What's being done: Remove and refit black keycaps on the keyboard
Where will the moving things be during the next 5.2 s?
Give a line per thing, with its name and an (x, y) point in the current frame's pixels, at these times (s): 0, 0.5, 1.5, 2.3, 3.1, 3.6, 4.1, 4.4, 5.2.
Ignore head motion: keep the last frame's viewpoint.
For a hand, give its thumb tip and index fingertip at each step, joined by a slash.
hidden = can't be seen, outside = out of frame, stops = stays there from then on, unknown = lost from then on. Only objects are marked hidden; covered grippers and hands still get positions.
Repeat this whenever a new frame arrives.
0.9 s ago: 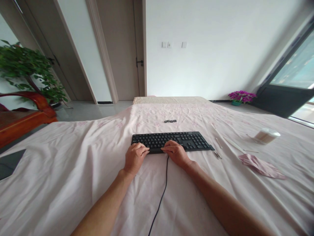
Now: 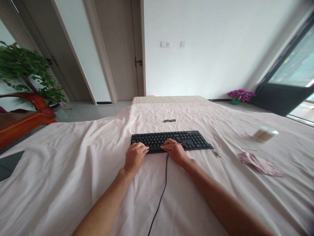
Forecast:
left hand: (147, 151)/(149, 150) (148, 152)/(149, 151) (147, 153)/(150, 150) (143, 152)/(150, 144) (148, 154)/(155, 147) (130, 143)/(130, 137) (130, 143)/(131, 137) (129, 142)/(131, 137) (128, 141)/(131, 138)
right hand: (165, 148)/(160, 149) (166, 149)/(159, 150) (167, 149)/(159, 150) (177, 143)/(169, 139) (169, 148)/(161, 148) (170, 122)/(168, 122) (166, 120)/(164, 121) (163, 123)/(163, 120) (165, 122)/(163, 123)

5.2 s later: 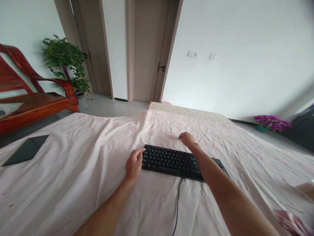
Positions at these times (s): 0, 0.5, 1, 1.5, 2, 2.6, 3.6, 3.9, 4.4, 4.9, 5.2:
small black keycap: (180, 138) (178, 143) (178, 143) (185, 168) (183, 173) stops
right hand: (182, 139)/(179, 139) (178, 143)/(177, 142) (180, 144)/(177, 143) (189, 170)/(185, 166) (186, 175)/(182, 171) (185, 173)/(182, 175) (191, 184)/(181, 176) (194, 166)/(185, 165) (189, 137)/(186, 136) (186, 137)/(183, 138) (184, 141)/(181, 140)

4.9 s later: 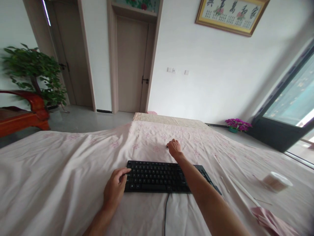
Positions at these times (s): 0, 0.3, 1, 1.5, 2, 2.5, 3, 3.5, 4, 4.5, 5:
small black keycap: (167, 146) (166, 149) (174, 185) (174, 187) stops
small black keycap: (172, 148) (172, 148) (172, 148) (172, 148) (172, 148) (172, 148) (172, 148) (172, 148) (171, 146) (169, 154) (182, 187)
right hand: (170, 146)/(167, 147) (168, 150)/(165, 150) (178, 188)/(173, 184) (178, 189)/(172, 185) (176, 188)/(171, 186) (177, 190)/(171, 191) (182, 192)/(171, 189) (178, 149)/(175, 147) (170, 146)/(170, 146) (169, 154)/(167, 151) (185, 190)/(181, 184)

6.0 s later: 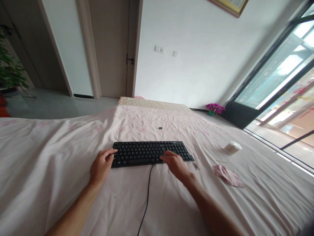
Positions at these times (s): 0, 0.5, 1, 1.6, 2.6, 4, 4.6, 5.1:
small black keycap: (160, 128) (160, 128) (160, 128) (160, 128) (160, 128) (167, 158) (166, 159) (165, 159)
right hand: (163, 159)/(162, 163) (164, 161)/(159, 161) (167, 164)/(160, 162) (171, 139)/(166, 137) (158, 127)/(159, 125) (170, 159)/(167, 158) (168, 159)/(164, 162) (169, 159)/(164, 161)

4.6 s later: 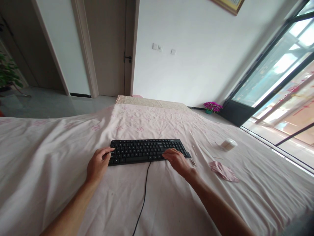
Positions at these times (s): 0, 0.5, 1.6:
right hand: (165, 156)/(161, 159) (166, 156)/(162, 158) (178, 155)/(168, 154)

